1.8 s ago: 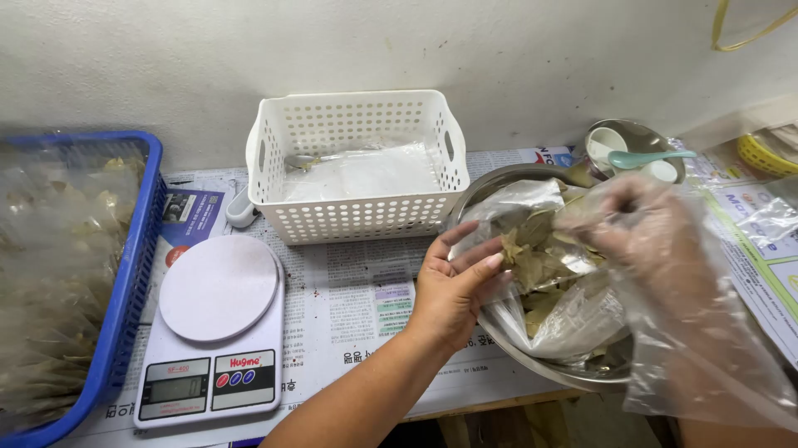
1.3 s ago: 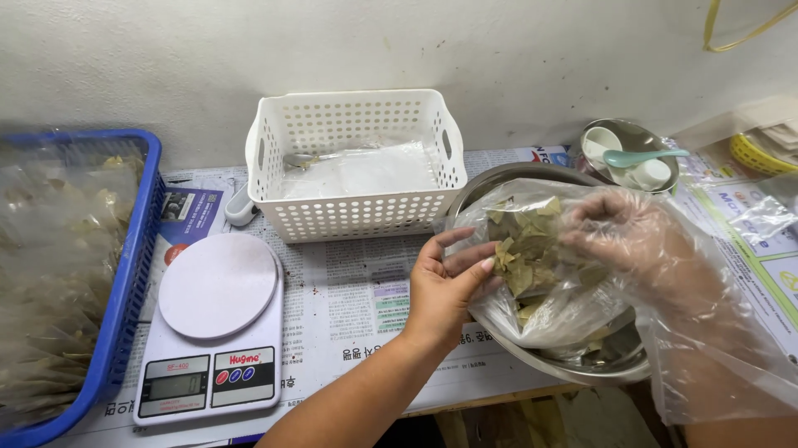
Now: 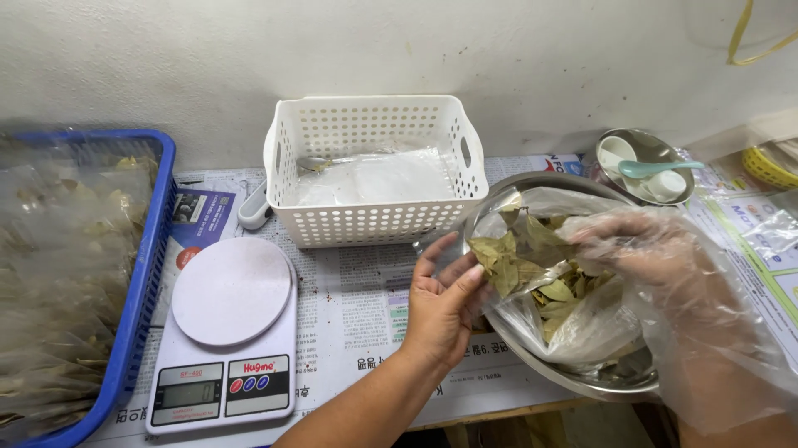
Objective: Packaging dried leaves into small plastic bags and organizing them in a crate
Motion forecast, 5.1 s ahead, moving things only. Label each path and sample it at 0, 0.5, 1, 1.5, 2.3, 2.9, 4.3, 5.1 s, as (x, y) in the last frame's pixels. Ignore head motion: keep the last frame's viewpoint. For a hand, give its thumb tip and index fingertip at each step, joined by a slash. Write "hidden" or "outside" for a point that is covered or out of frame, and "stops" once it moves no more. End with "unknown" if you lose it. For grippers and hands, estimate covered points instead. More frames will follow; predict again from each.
small clear plastic bag of dried leaves: (514, 255) (505, 260) (507, 254) (511, 259) (520, 279) (520, 276) (465, 250) (484, 250)
left hand: (475, 274)/(452, 237) (471, 273)/(456, 236) (480, 278)/(468, 236) (484, 280)/(472, 233) (470, 264)/(484, 243) (469, 261)/(481, 239) (464, 261)/(445, 240) (468, 270)/(456, 236)
right hand: (590, 255)/(584, 237) (611, 240)/(614, 221) (592, 231)/(578, 224) (621, 197)/(612, 189) (658, 243)/(633, 214) (669, 248)/(651, 217) (506, 258)/(544, 229) (607, 221)/(604, 241)

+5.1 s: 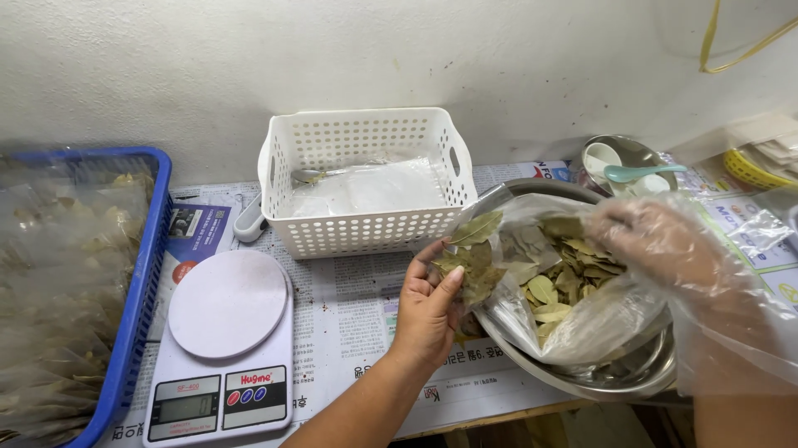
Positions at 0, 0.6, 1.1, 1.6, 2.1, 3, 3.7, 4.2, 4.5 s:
small clear plastic bag of dried leaves: (474, 255) (473, 251) (456, 252) (473, 254) (478, 254) (460, 255) (478, 262) (485, 260) (486, 262)
left hand: (459, 275)/(446, 242) (467, 281)/(441, 241) (460, 272)/(428, 241) (461, 283)/(440, 250) (462, 283)/(443, 250) (452, 276)/(436, 250) (464, 285)/(452, 254) (473, 289)/(459, 257) (472, 288)/(458, 258)
right hand: (589, 224)/(587, 243) (508, 220)/(507, 220) (504, 261)/(529, 252) (594, 227)/(590, 211) (521, 226)/(525, 210) (548, 239)/(553, 231) (590, 239)/(598, 240) (532, 237)/(538, 221) (578, 216)/(560, 220)

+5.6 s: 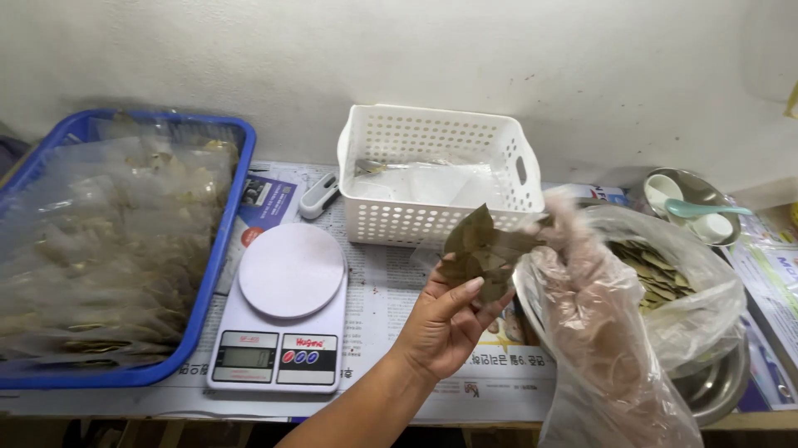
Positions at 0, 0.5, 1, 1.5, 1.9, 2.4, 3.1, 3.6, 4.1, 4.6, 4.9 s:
small clear plastic bag of dried leaves: (484, 253) (365, 258) (283, 252) (274, 258) (274, 258) (274, 257) (190, 287) (144, 89) (192, 85) (179, 143) hidden
left hand: (478, 286)/(470, 252) (365, 288)/(360, 253) (212, 411)/(205, 389) (154, 392)/(124, 376) (201, 380)/(182, 342) (339, 368)/(305, 297) (219, 304)/(134, 225) (143, 152)/(151, 119) (192, 150)/(205, 150) (160, 165)/(176, 153) (177, 145)/(181, 112)
right hand: (540, 260)/(535, 212) (393, 269)/(412, 205) (302, 225)/(298, 208) (344, 234)/(335, 229) (339, 235)/(341, 257) (303, 236)/(311, 232) (253, 250)/(262, 242) (202, 63)/(203, 73) (228, 73)/(241, 76) (181, 139)/(184, 132) (199, 72)/(197, 69)

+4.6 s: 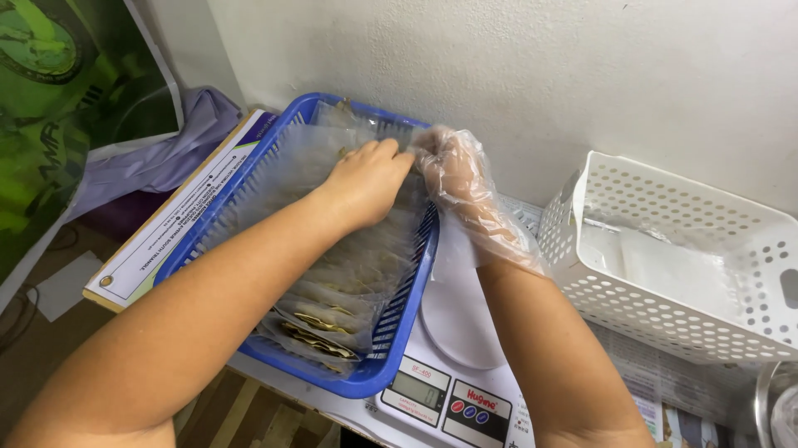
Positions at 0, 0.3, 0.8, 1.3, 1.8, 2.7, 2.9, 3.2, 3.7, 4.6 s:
small clear plastic bag of dried leaves: hidden hidden hidden hidden (735, 271) (748, 436) outside outside outside outside
left hand: (389, 174)/(402, 164) (402, 154)/(413, 122) (483, 154)/(499, 124) (666, 291)/(671, 254) (738, 260)/(732, 236) outside (724, 427)/(716, 410) (702, 443)/(697, 416) outside (773, 418)/(734, 378)
right hand: (417, 153)/(418, 145) (510, 111)/(511, 108) (794, 327)/outside outside outside outside outside outside/(788, 420) outside outside

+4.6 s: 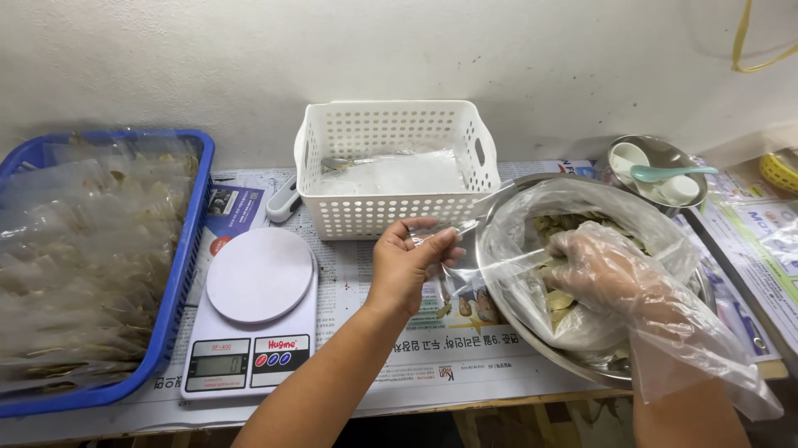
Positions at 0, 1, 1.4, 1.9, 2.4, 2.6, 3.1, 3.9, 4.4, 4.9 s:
small clear plastic bag of dried leaves: (484, 259) (484, 260) (480, 256) (487, 262) (506, 248) (508, 248) (526, 236) (456, 263) (467, 267) (471, 267)
left hand: (444, 237)/(430, 223) (453, 245)/(444, 239) (443, 237)/(435, 236) (461, 246)/(453, 243) (472, 242)/(458, 236) (473, 239)/(458, 232) (496, 235)/(487, 222) (453, 259)/(443, 228) (467, 263)/(444, 247) (462, 260)/(449, 240)
right hand: (542, 280)/(552, 259) (599, 218)/(602, 233) (521, 254)/(526, 251) (597, 210)/(619, 217) (611, 202)/(620, 198) (598, 213)/(607, 209) (579, 231)/(576, 215) (574, 228)/(554, 226) (524, 272)/(525, 249) (556, 272)/(553, 236)

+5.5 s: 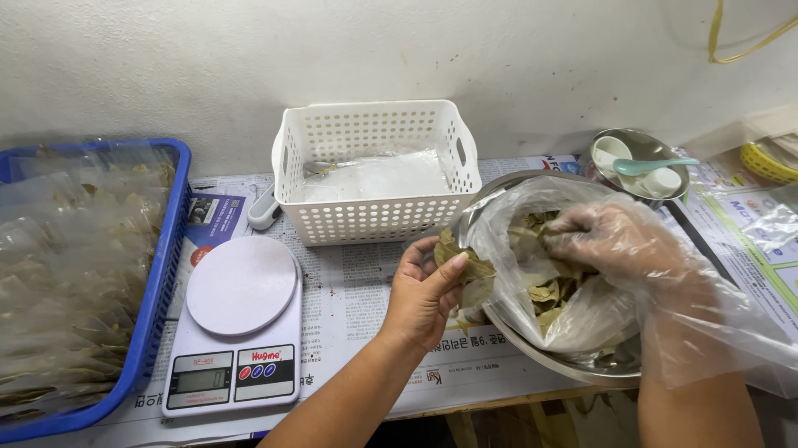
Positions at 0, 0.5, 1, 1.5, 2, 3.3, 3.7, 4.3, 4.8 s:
small clear plastic bag of dried leaves: (466, 265) (483, 265) (483, 263) (486, 262) (514, 250) (482, 266) (436, 263) (467, 269) (496, 264)
left hand: (456, 261)/(443, 239) (469, 255)/(457, 234) (467, 255)/(459, 236) (468, 254)/(459, 235) (482, 246)/(472, 229) (475, 275)/(470, 251) (425, 268)/(419, 250) (457, 269)/(455, 252) (483, 267)/(477, 245)
right hand: (551, 254)/(548, 241) (620, 217)/(597, 217) (620, 219)/(615, 210) (608, 229)/(608, 223) (559, 222)/(555, 195) (525, 238)/(530, 237) (545, 242)/(548, 244) (565, 237)/(560, 238) (585, 214)/(584, 212)

